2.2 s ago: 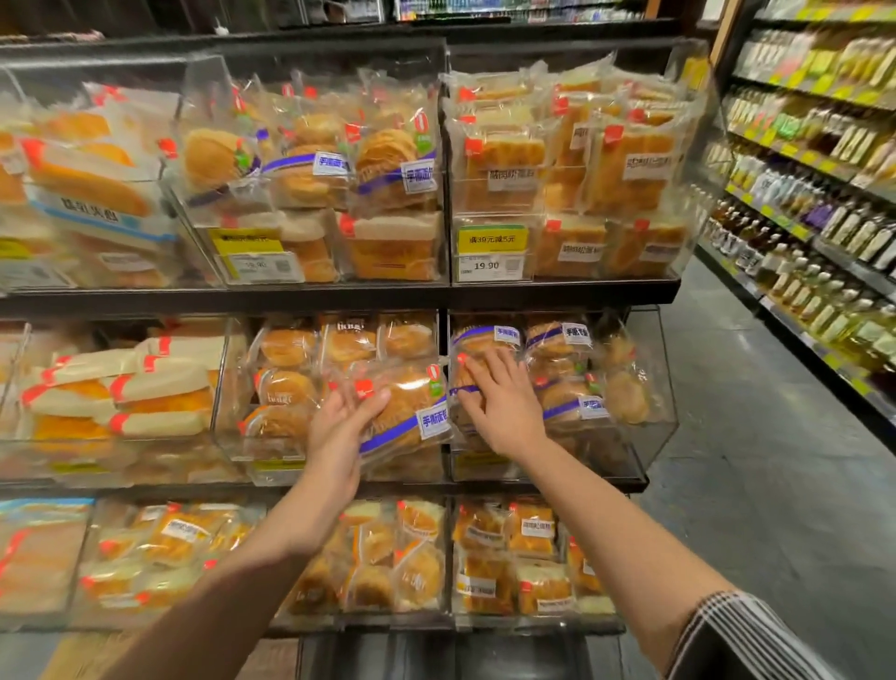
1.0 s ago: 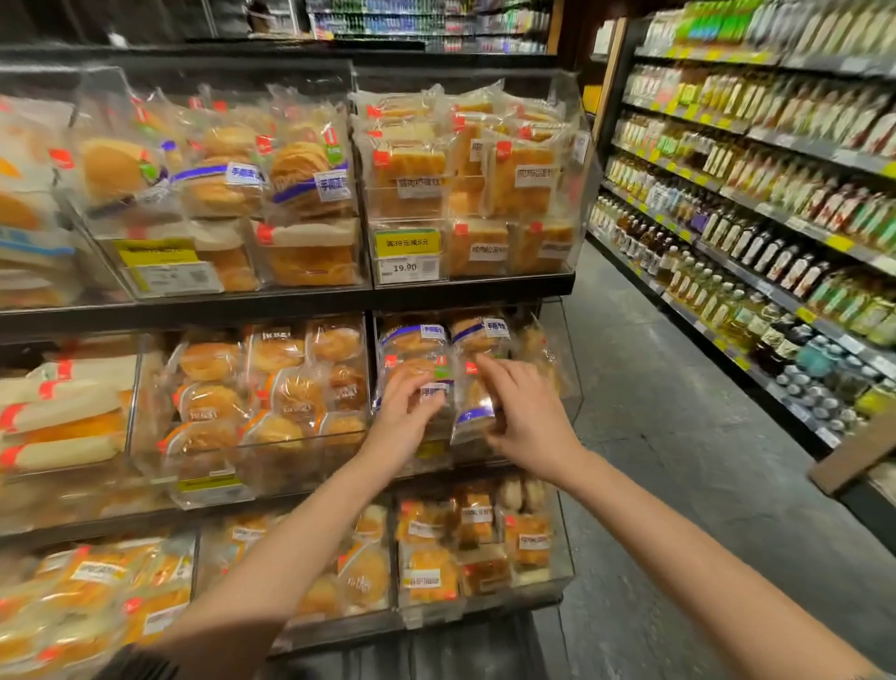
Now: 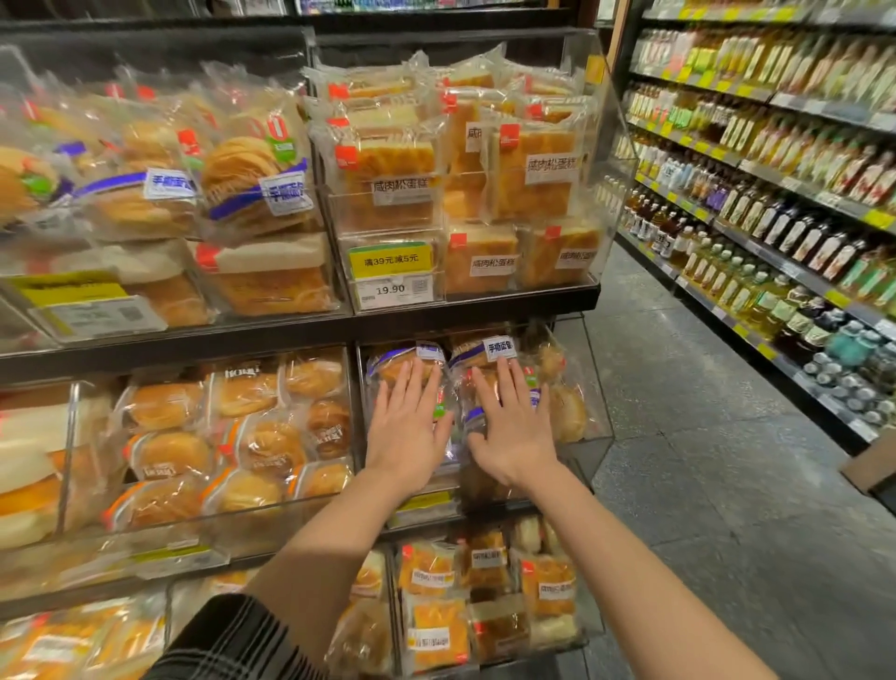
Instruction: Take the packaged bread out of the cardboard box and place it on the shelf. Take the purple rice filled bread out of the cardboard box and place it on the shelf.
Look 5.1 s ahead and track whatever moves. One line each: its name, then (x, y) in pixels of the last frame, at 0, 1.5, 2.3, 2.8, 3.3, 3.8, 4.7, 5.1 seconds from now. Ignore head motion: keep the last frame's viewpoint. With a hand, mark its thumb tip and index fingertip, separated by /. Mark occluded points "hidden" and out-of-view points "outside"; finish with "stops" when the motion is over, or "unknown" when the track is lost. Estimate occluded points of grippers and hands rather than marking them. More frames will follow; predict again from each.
round bread pack with blue stripe: (420, 414) outside hidden hidden hidden hidden hidden hidden
round bread pack with blue stripe: (496, 407) outside hidden hidden hidden hidden hidden hidden
left hand: (451, 404)/(435, 360) outside outside outside outside outside outside outside
right hand: (466, 425)/(475, 362) outside outside outside outside outside outside outside

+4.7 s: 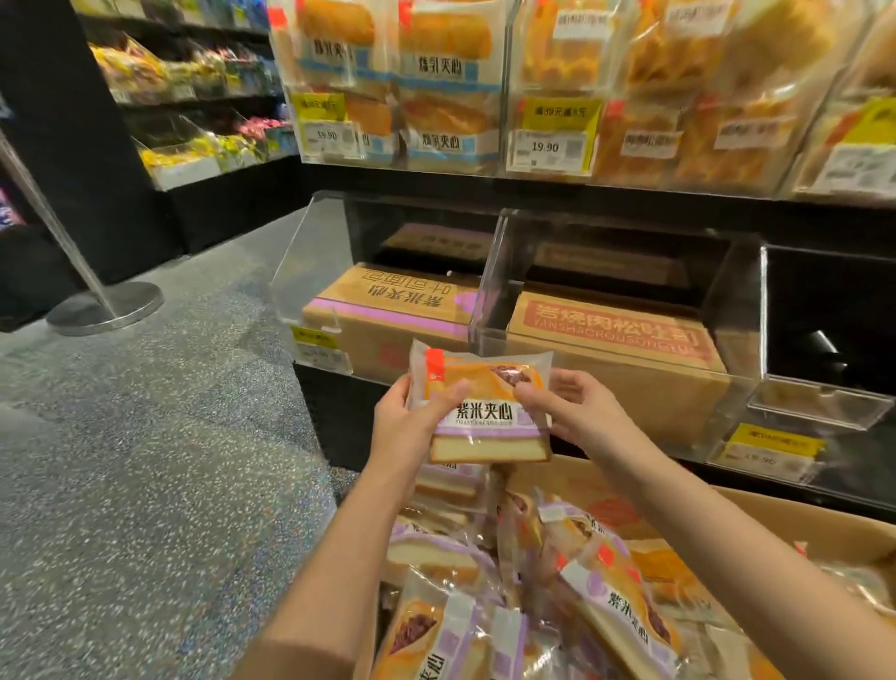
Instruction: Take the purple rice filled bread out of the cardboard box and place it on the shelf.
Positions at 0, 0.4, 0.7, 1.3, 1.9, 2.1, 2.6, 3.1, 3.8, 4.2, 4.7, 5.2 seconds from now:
purple rice bread pack: (483, 407) (431, 387) (295, 331) (220, 254) (236, 258) (259, 247) (320, 233) (335, 250) (316, 297) (317, 314) (322, 329) (324, 334)
purple rice bread pack: hidden hidden (446, 331) (427, 273) (405, 320) (411, 324) (421, 355) stops
left hand: (481, 387)/(456, 374) (427, 350)/(414, 356) (342, 317)/(350, 317) (255, 255)/(247, 261) (262, 261)/(254, 264) (281, 251)/(275, 253) (324, 238)/(317, 243) (333, 253)/(336, 254) (317, 269)/(315, 236) (320, 278)/(326, 268) (325, 270)/(306, 311) (347, 332)/(350, 302)
right hand: (512, 388)/(532, 380) (496, 383)/(498, 367) (477, 329)/(482, 318) (463, 265)/(469, 253) (414, 304)/(420, 291) (413, 303)/(423, 290) (400, 317)/(427, 330) (370, 260)/(375, 246) (328, 280)/(336, 295) (314, 288)/(337, 313) (345, 309)/(355, 300) (419, 368)/(413, 357)

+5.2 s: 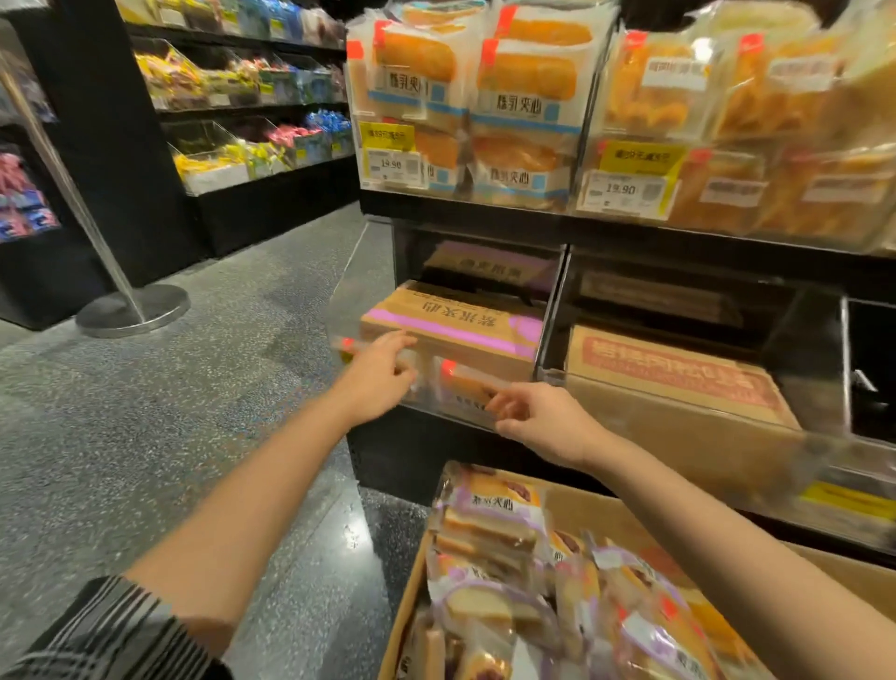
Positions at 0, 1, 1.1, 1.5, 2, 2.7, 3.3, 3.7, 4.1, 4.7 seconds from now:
purple rice bread pack: (493, 505) (488, 465) (476, 450) (413, 440) (383, 403) (352, 256) (305, 250) (318, 242) stops
purple rice bread pack: hidden (498, 547) (498, 547) (498, 543) (502, 547) (448, 299) (400, 282) (382, 281) stops
left hand: (411, 370)/(412, 338) (487, 472)/(469, 460) (475, 449)/(459, 442) (398, 426)/(393, 439) (378, 414)/(373, 413) (335, 256)/(296, 255) (294, 269)/(275, 280) (303, 255)/(290, 269) (307, 260)/(296, 271) (307, 256)/(291, 263)
right hand: (492, 416)/(482, 402) (512, 470)/(512, 457) (528, 433)/(518, 457) (518, 530)/(539, 519) (507, 536)/(505, 515) (467, 298)/(457, 285) (416, 272)/(425, 277) (383, 257)/(392, 264) (392, 273)/(397, 264) (391, 263)/(392, 270)

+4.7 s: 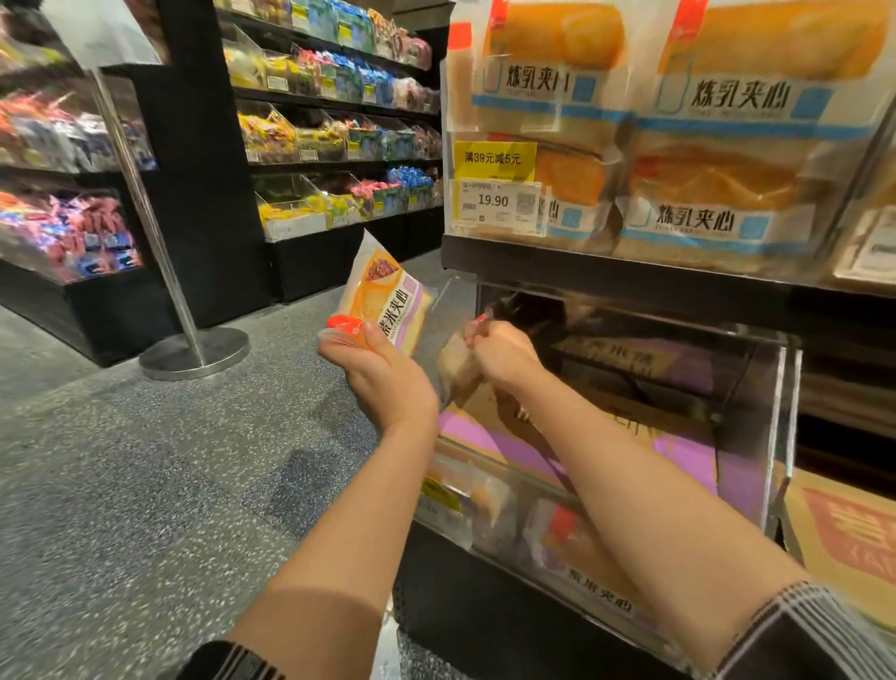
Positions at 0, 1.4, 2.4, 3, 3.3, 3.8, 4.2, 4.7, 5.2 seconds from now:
purple rice bread pack: (382, 301) (450, 373) hidden (447, 409) stops
left hand: (360, 319)/(338, 326) (374, 319)/(395, 316) (475, 387)/(483, 373) outside outside outside outside outside outside
right hand: (474, 330)/(473, 338) (415, 394)/(420, 378) (709, 516)/(676, 552) outside outside outside outside outside outside

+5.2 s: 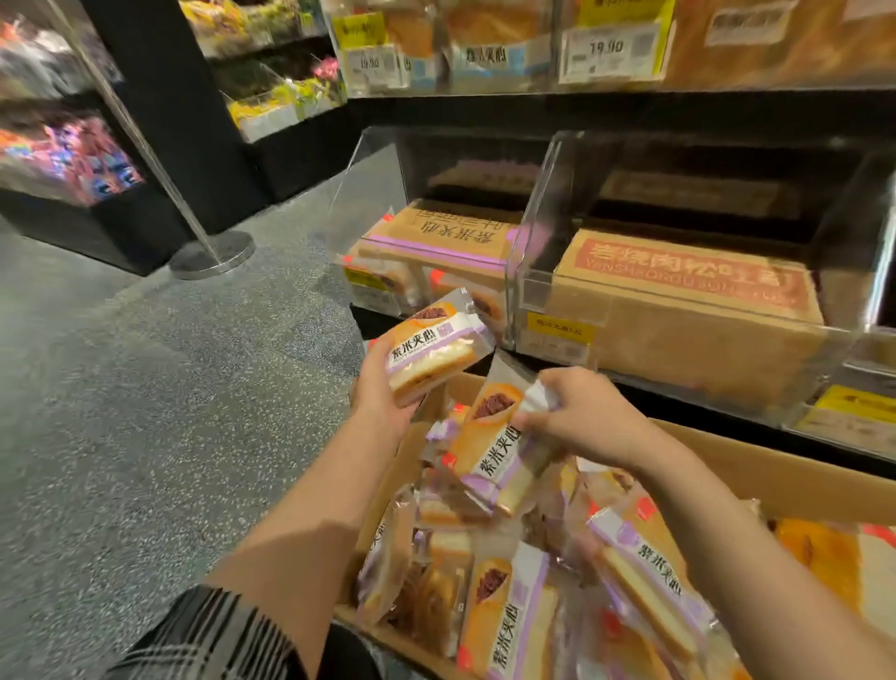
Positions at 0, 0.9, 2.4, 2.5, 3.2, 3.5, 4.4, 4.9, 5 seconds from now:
purple rice bread pack: (434, 345) (382, 226) (416, 195) (418, 193) (417, 201) stops
purple rice bread pack: (500, 442) (478, 226) (492, 201) (492, 199) (489, 212) stops
purple rice bread pack: hidden hidden hidden hidden hidden (461, 488) (499, 460) (546, 411) (530, 418)
left hand: (400, 333)/(410, 338) (359, 183)/(359, 189) (438, 248)/(440, 200) (441, 244)/(442, 198) (470, 346)/(490, 338) (405, 512)/(460, 499) (527, 410)/(527, 403) (537, 428)/(541, 406) (518, 444)/(526, 412)
right hand: (508, 411)/(537, 414) (499, 231)/(496, 246) (427, 222)/(465, 198) (428, 208)/(464, 189) (516, 359)/(504, 358) (517, 475)/(504, 462) (490, 459)/(516, 432) (562, 408)/(554, 408) (567, 404)/(528, 417)

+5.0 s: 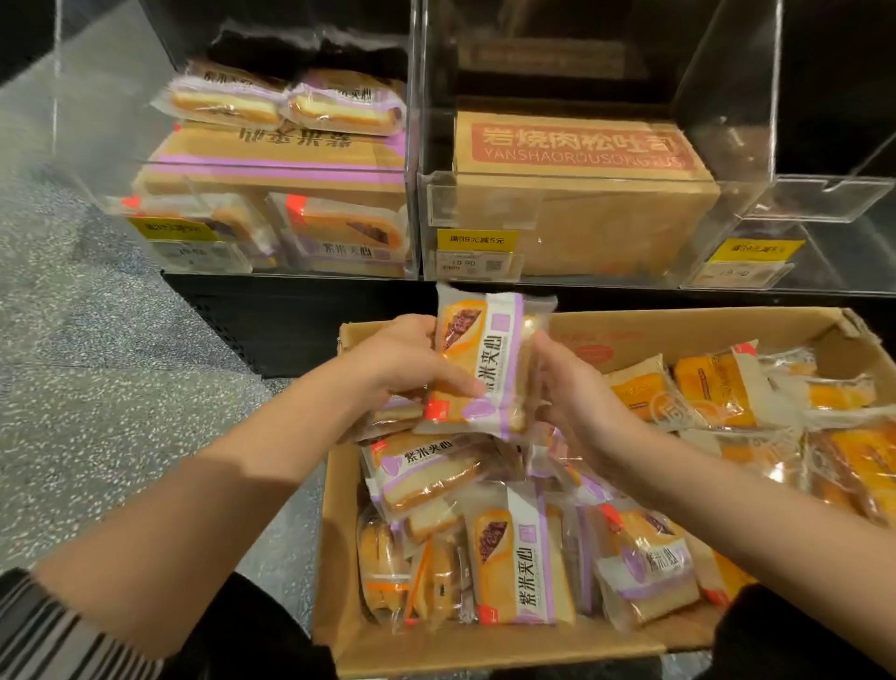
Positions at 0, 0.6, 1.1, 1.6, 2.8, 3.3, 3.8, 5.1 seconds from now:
purple rice bread pack: (486, 360) (462, 352) (451, 335) (410, 225) (179, 47) (200, 56) (205, 49) (222, 83)
purple rice bread pack: (518, 557) (501, 501) (535, 339) (499, 244) hidden (299, 51) (321, 59) (341, 84)
left hand: (485, 394)/(474, 354) (454, 356)/(442, 318) (445, 330)/(443, 318) (429, 258)/(444, 255) (158, 44)/(115, 57) (271, 113)/(221, 51) (279, 96)/(228, 45) (491, 418)/(503, 411)
right hand: (524, 333)/(483, 360) (506, 471)/(513, 448) (555, 324)/(543, 331) (534, 231)/(511, 238) unknown

